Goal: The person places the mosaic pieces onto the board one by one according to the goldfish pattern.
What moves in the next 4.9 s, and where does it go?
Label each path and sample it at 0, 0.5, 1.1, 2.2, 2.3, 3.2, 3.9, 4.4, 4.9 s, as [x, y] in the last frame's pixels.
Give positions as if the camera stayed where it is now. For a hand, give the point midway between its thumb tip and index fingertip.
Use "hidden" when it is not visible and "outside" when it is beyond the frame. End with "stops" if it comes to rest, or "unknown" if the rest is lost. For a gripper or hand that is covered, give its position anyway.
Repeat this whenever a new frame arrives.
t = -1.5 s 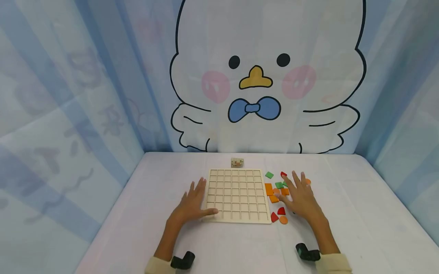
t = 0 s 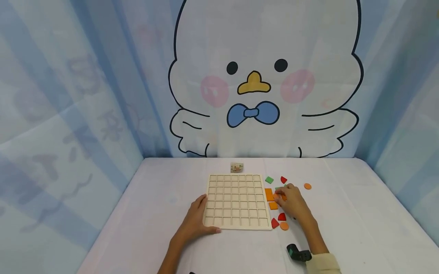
orange round mosaic piece: [277, 196] [277, 198] [275, 194] [217, 190] [215, 190] stops
right hand: [275, 194] [276, 196] [273, 193] [218, 189] [216, 189] [213, 188] [214, 188] [216, 187] [227, 185]

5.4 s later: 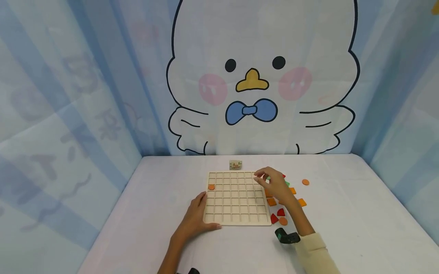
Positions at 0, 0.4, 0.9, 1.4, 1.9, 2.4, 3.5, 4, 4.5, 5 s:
orange round mosaic piece: [283, 221] [283, 221] [283, 221] [283, 221] [282, 218] [280, 212] [236, 205] [221, 202] [211, 200] [210, 199]
right hand: [256, 176] [279, 179] [284, 194] [282, 215] [282, 217] [280, 213] [237, 205] [222, 201] [213, 199] [212, 199]

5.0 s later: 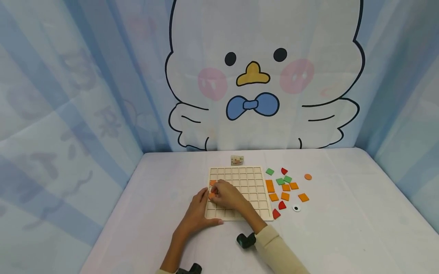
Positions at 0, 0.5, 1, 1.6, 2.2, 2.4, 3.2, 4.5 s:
right hand: [213, 195] [213, 196] [213, 196] [215, 192] [237, 181] [251, 179] [284, 172] [281, 173]

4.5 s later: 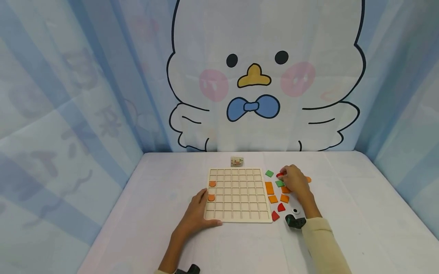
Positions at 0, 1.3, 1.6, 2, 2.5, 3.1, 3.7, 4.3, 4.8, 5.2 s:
red quarter-circle mosaic piece: [279, 175] [237, 180] [229, 182] stops
right hand: [280, 175] [238, 180] [230, 182] [227, 183] [228, 183] [228, 183] [231, 179] [254, 176] [271, 182] [271, 186]

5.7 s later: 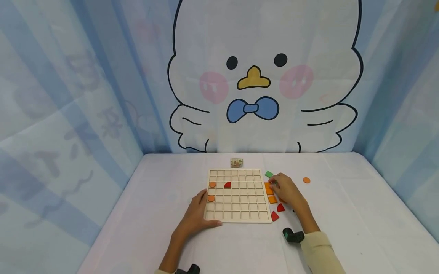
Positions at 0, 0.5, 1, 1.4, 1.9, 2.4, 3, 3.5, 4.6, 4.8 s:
orange square mosaic piece: [268, 185] [268, 184] [268, 184] [267, 183] [264, 183] [250, 187] [233, 190] [228, 191] stops
right hand: [270, 183] [269, 183] [268, 183] [269, 182] [265, 182] [250, 186] [233, 189] [228, 189] stops

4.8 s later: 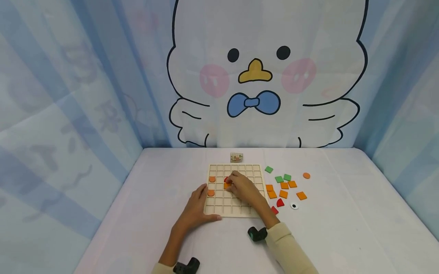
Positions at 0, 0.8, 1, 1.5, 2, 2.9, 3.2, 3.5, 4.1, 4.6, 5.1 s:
right hand: [227, 185] [229, 185] [231, 183] [246, 183] [265, 190] [285, 204] [284, 203] [283, 202] [293, 206] stops

